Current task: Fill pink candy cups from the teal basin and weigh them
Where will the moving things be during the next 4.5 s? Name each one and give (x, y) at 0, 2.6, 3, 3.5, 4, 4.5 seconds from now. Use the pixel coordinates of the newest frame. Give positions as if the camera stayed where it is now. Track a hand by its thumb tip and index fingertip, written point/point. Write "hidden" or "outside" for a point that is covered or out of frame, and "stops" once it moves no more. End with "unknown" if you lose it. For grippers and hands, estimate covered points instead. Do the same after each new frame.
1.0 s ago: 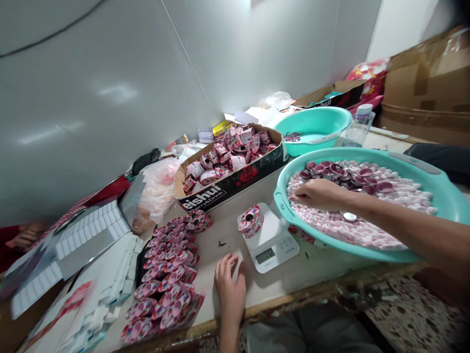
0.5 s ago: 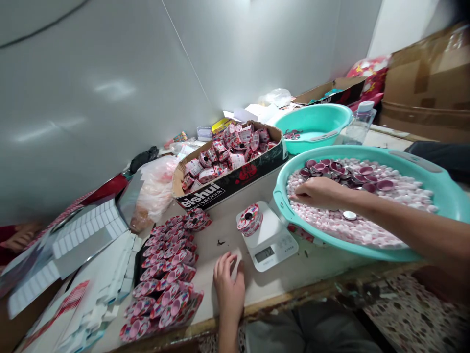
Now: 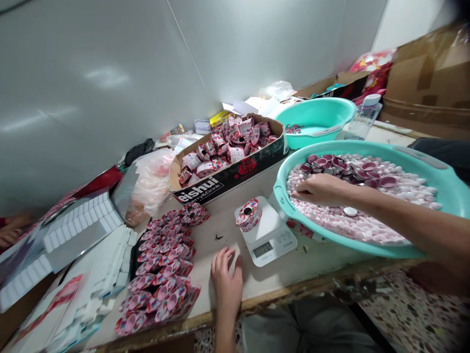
left hand: (237, 258)/(236, 253) (237, 270)/(237, 260) stops
right hand: (294, 195)/(311, 197) (311, 198)/(325, 201) (308, 193)/(317, 194) (251, 173)/(266, 181) (235, 180)/(247, 190) (234, 181)/(244, 190)

